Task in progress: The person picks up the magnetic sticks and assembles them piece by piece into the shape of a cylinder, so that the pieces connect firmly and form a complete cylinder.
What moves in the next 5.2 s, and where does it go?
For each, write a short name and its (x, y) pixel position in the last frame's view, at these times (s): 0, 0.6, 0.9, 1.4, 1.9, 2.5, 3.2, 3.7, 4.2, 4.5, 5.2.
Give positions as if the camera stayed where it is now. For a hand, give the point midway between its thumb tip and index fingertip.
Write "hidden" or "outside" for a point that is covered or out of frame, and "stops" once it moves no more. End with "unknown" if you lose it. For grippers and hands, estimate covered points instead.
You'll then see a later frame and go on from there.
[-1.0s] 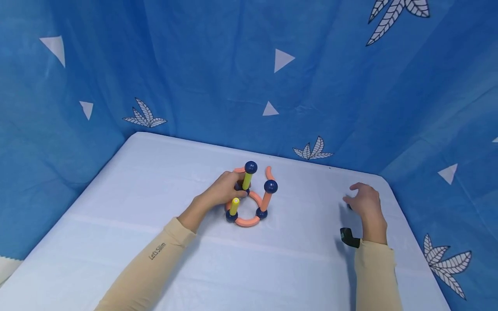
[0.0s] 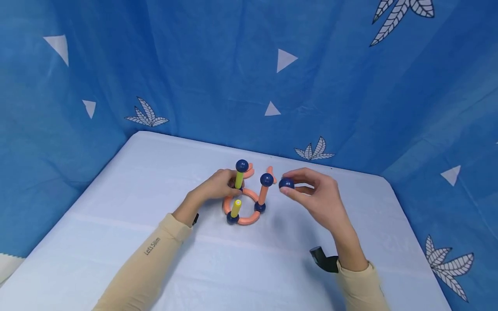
dark blue magnetic ball: (267, 180) (267, 180) (267, 180) (267, 181) (268, 181) (268, 181) (269, 184) (271, 186) (271, 185) (274, 188) (277, 193)
dark blue magnetic ball: (286, 184) (237, 198) (235, 198) (236, 198) stops
right hand: (284, 183) (234, 200) (232, 199) (280, 164) (267, 182) (268, 163) (263, 166) (258, 178) (250, 192) (249, 191) (245, 190)

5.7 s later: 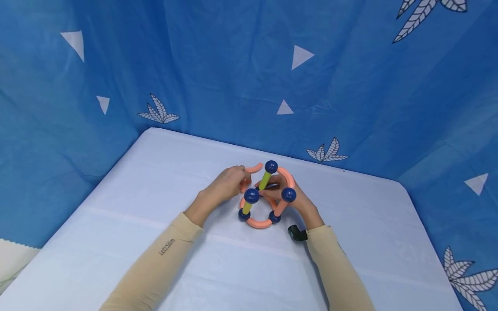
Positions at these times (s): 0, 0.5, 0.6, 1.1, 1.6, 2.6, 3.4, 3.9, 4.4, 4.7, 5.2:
magnetic ring frame with upright sticks: (260, 206) (260, 206) (260, 206) (260, 206) (260, 206) (274, 190) (278, 189) (271, 197) stops
dark blue magnetic ball: (289, 195) (288, 195) (288, 195) (289, 196) (291, 196) (296, 188) (289, 188) (265, 194) (264, 194) stops
dark blue magnetic ball: (251, 196) (251, 196) (251, 196) (251, 196) (253, 195) (265, 167) (271, 159) (269, 163) stops
curved orange magnetic stick: (288, 175) (288, 176) (287, 176) (286, 177) (287, 178) (304, 172) (306, 180) (284, 198) (284, 199) (284, 199) (284, 203)
curved orange magnetic stick: (245, 184) (243, 172) (245, 171) (251, 175) (252, 176) (278, 158) (287, 157) (286, 168) (287, 169) (287, 170) (288, 173)
curved orange magnetic stick: (254, 169) (254, 169) (254, 169) (254, 169) (254, 169) (254, 169) (253, 169) (252, 168) (241, 182) (249, 171) (259, 178)
left hand: (246, 188) (245, 177) (248, 173) (255, 175) (257, 175) (248, 191) (249, 178) (247, 180) (240, 184) (252, 171) (266, 174)
right hand: (258, 189) (258, 189) (258, 188) (256, 189) (256, 188) (278, 177) (281, 173) (287, 199) (272, 181) (270, 180) (266, 182)

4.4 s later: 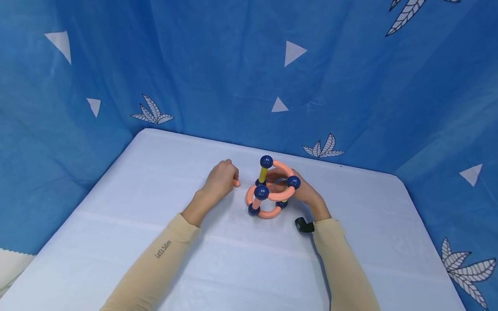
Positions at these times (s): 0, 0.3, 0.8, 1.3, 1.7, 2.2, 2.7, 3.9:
magnetic ring frame with upright sticks: (268, 196) (267, 197) (268, 199) (270, 200) (271, 192) (268, 188) (267, 189) (267, 180)
dark blue magnetic ball: (261, 193) (261, 193) (262, 197) (262, 194) (259, 177) (256, 170) (256, 169) (255, 162)
dark blue magnetic ball: (266, 162) (267, 162) (267, 165) (271, 166) (275, 155) (279, 152) (278, 152) (276, 146)
curved orange magnetic stick: (282, 196) (281, 197) (282, 201) (283, 201) (277, 185) (272, 183) (272, 181) (271, 174)
curved orange magnetic stick: (284, 167) (284, 168) (285, 171) (288, 172) (289, 164) (290, 163) (290, 163) (287, 156)
curved orange magnetic stick: (237, 182) (244, 172) (255, 178) (258, 177) (262, 160) (265, 155) (264, 156) (267, 148)
left hand: (237, 183) (248, 170) (262, 172) (258, 174) (260, 198) (256, 189) (255, 196) (254, 186)
right hand: (269, 179) (267, 178) (263, 181) (265, 182) (269, 174) (269, 172) (270, 174) (277, 190)

